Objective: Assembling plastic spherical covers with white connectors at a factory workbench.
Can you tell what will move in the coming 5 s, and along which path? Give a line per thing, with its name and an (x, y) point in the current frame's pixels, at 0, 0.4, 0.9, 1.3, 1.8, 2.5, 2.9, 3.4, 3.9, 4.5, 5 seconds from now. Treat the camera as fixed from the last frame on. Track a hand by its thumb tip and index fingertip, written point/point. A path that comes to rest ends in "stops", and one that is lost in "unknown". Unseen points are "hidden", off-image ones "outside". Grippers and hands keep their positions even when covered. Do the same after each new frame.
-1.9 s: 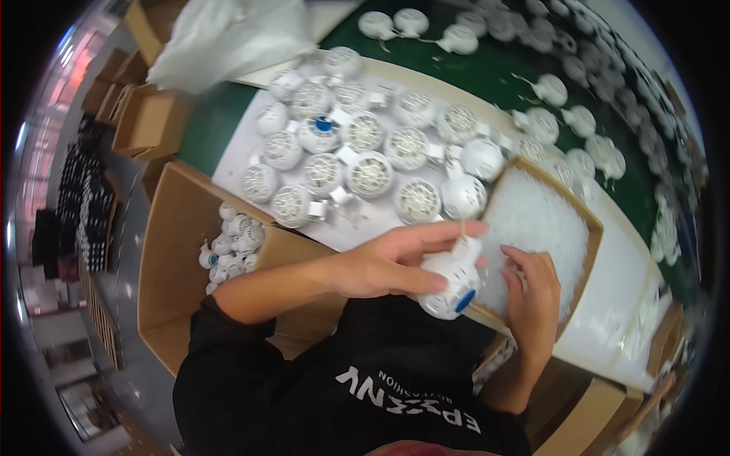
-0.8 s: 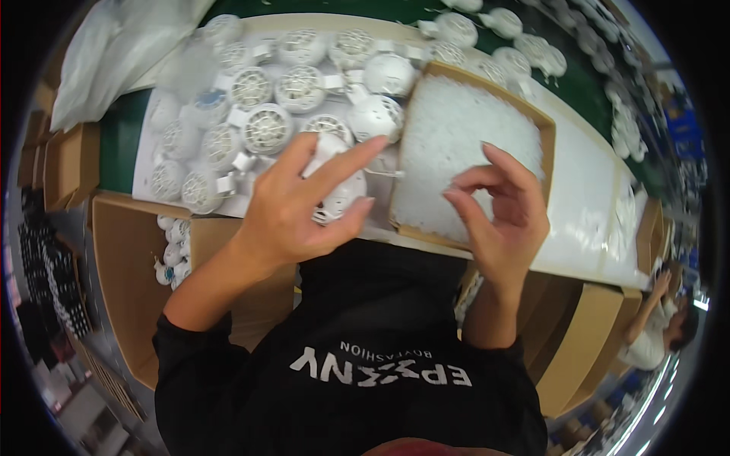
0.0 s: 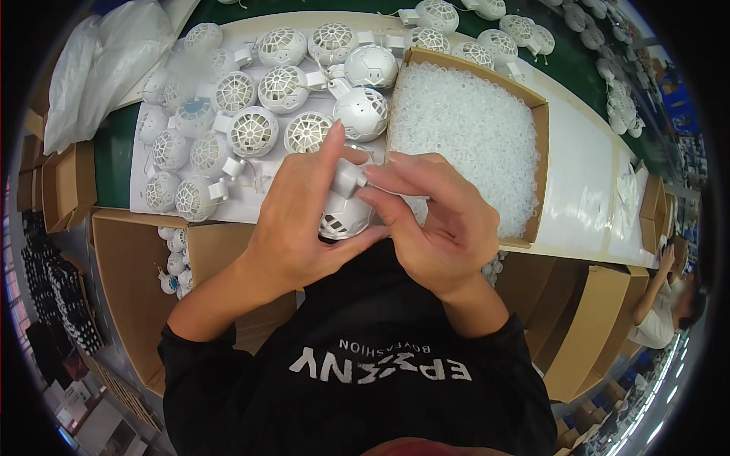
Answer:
white plastic spherical cover: (343, 207) (345, 231) (331, 249) (155, 288) hidden hidden hidden hidden hidden hidden hidden
white plastic spherical cover: (437, 16) (437, 16) (437, 16) (437, 16) (437, 16) outside outside (315, 82) (312, 246) (306, 230) (317, 250)
left hand: (375, 217)/(344, 117) (372, 247)/(360, 132) (352, 264)/(333, 166) (166, 302)/(141, 248) (322, 33)/(365, 10) outside (213, 22)/(233, 5) (199, 134)/(227, 131) (302, 224)/(300, 216) (308, 212)/(315, 207) (293, 236)/(341, 165)
right hand: (374, 189)/(391, 150) (387, 199)/(388, 150) (364, 213)/(339, 175) (456, 175)/(460, 142) (453, 174)/(447, 148) (446, 166)/(442, 134) (436, 153)/(432, 120) (373, 186)/(365, 142) (389, 218)/(388, 181) (360, 223)/(363, 183) (337, 234)/(329, 196)

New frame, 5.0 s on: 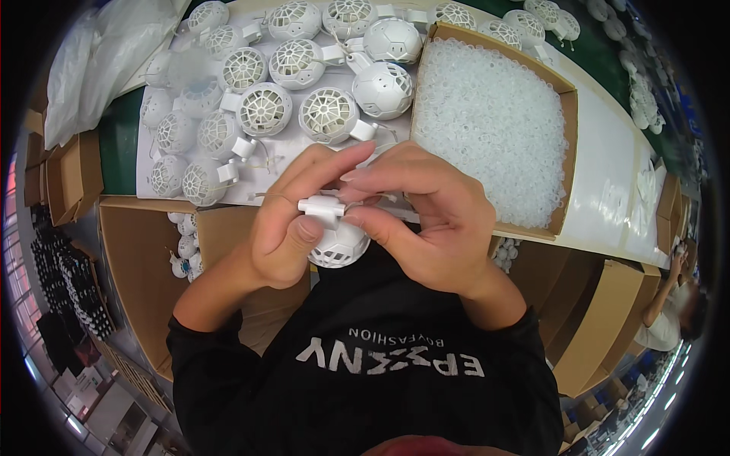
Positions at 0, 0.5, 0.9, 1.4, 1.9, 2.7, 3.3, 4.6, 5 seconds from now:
white plastic spherical cover: (336, 237) (339, 263) (350, 234) (342, 212) (282, 180) (342, 208) (348, 245) hidden hidden
white plastic spherical cover: (525, 26) (525, 26) (525, 26) (525, 26) (525, 26) (525, 26) (525, 26) (523, 35) outside
left hand: (311, 224)/(362, 144) (335, 202)/(391, 175) (362, 199)/(387, 144) (362, 185)/(386, 133) (292, 181)/(328, 153) (371, 226)/(356, 124) (376, 273)/(374, 155) (507, 31)/(531, 27) (532, 14)/(544, 8)
right hand: (358, 219)/(352, 179) (368, 219)/(357, 207) (427, 174)/(432, 130) (499, 138)/(495, 111) (426, 186)/(435, 140) (357, 196)/(357, 169) (400, 218)/(348, 178) (491, 173)/(493, 145) (498, 148)/(502, 115)

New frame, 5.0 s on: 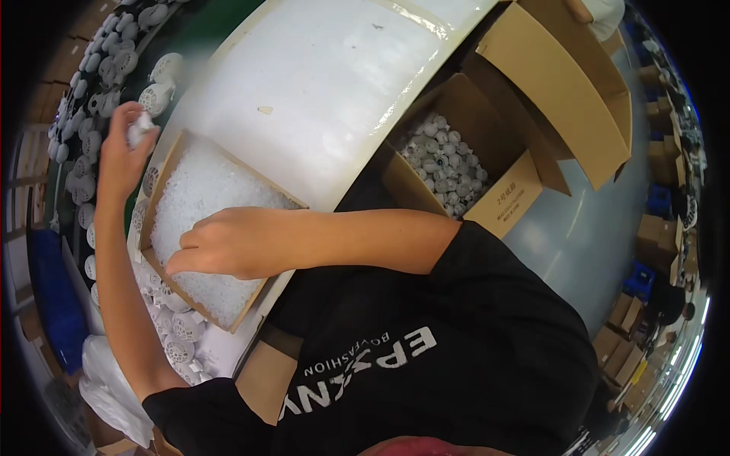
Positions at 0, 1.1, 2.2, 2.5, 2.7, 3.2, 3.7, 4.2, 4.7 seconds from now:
white plastic spherical cover: (139, 129) (206, 387) (214, 376) (228, 370) (218, 386) (229, 384) (237, 410) (224, 385) (223, 383)
left hand: (149, 130)/(144, 112) (204, 377)/(204, 375) (245, 365)/(207, 354) (256, 354)/(211, 343) (260, 391)/(197, 360) (279, 398)/(207, 357) (204, 408)/(214, 329) (210, 390)/(200, 335) (189, 367)/(197, 351)
right hand: (213, 260)/(180, 268) (217, 364)/(184, 355) (226, 357)/(188, 357) (223, 357)/(185, 359) (225, 363)/(188, 356) (238, 373)/(197, 356) (229, 373)/(189, 380) (214, 286)/(179, 278) (224, 238)/(199, 238)

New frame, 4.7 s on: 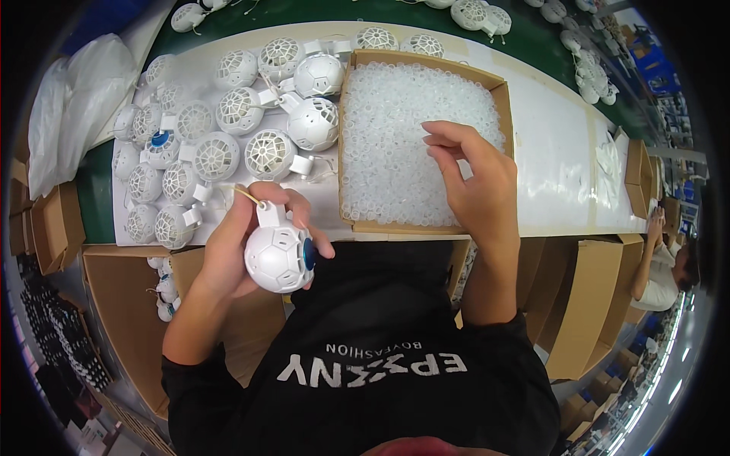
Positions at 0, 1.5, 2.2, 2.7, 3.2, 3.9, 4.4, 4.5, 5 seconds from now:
white plastic spherical cover: (279, 256) (281, 229) (286, 247) (287, 257) (214, 278) hidden hidden hidden hidden
white plastic spherical cover: hidden hidden hidden hidden hidden outside (284, 10) (287, 9) outside
left hand: (240, 191)/(286, 189) (321, 240)/(281, 171) (331, 249)/(294, 170) (327, 260)/(290, 166) (242, 300)/(224, 217) (205, 11)/outside (295, 0)/outside (303, 10)/(302, 5) outside
right hand: (432, 152)/(429, 127) (325, 215)/(322, 166) (322, 224)/(323, 150) (326, 228)/(328, 156) (340, 224)/(309, 188) (426, 167)/(412, 147) (423, 175)/(402, 149) (427, 172)/(406, 142) (408, 150)/(401, 114)

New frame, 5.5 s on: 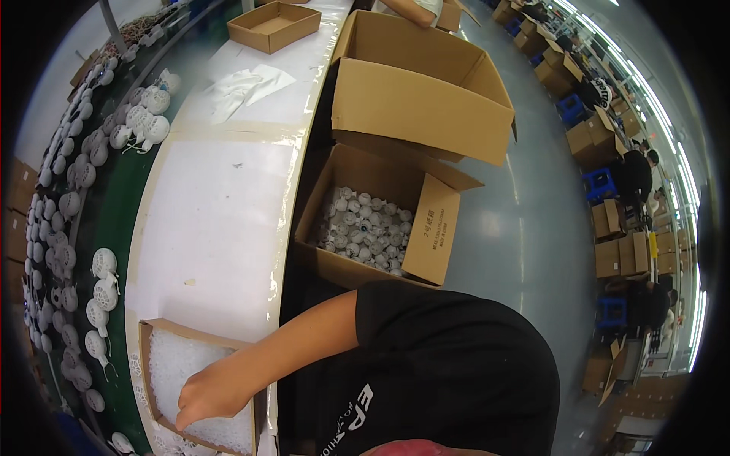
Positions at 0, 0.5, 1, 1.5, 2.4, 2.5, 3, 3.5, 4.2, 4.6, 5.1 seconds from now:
white plastic spherical cover: (136, 438) outside outside outside outside outside outside outside outside outside outside
left hand: outside outside outside outside outside/(235, 452) outside/(234, 450) outside outside outside outside outside
right hand: (210, 412)/(189, 426) (221, 449)/outside (224, 447)/(195, 445) outside outside outside (229, 405)/(211, 414) (220, 406)/(201, 417) outside outside outside

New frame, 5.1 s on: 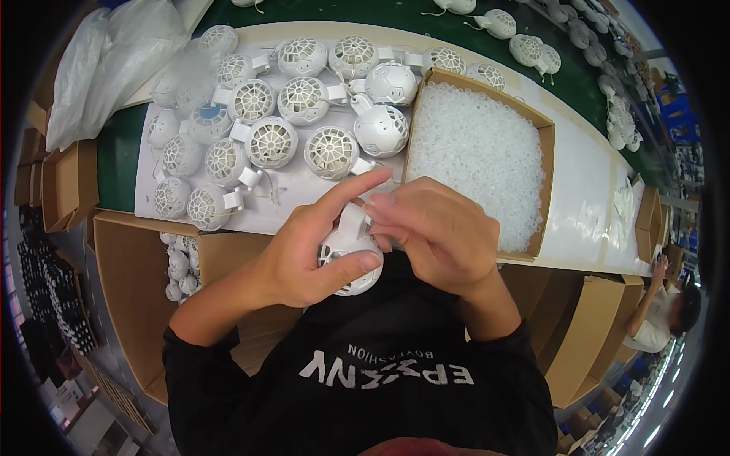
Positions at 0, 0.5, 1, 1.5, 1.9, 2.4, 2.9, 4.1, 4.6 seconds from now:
white plastic spherical cover: (349, 260) (251, 256) hidden hidden hidden hidden hidden hidden hidden
white plastic spherical cover: outside outside outside outside outside outside (222, 16) (303, 172) (312, 211)
white plastic spherical cover: outside outside outside outside outside (296, 24) (246, 35) stops
white plastic spherical cover: (500, 23) (500, 23) (500, 23) (466, 14) outside (369, 2) (315, 42) stops
white plastic spherical cover: (526, 49) (526, 49) (526, 49) (482, 55) (403, 23) (405, 30) stops
white plastic spherical cover: (547, 59) (547, 59) (547, 59) (495, 36) (429, 17) outside (354, 10) (338, 5) (338, 5)
white plastic spherical cover: hidden hidden outside outside outside (344, 31) (291, 39) stops
left hand: (374, 267)/(380, 171) (265, 264)/(259, 188) (137, 218)/(134, 178) outside outside (297, 28)/(280, 28) (233, 29)/(229, 13) (298, 154)/(335, 127) (324, 184)/(344, 177)
right hand: (388, 219)/(375, 186) (381, 232)/(368, 193) (559, 110)/(568, 86) (490, 1)/outside outside (346, 43)/(321, 24) (326, 1)/outside (478, 138)/(469, 116) (514, 181)/(515, 168)

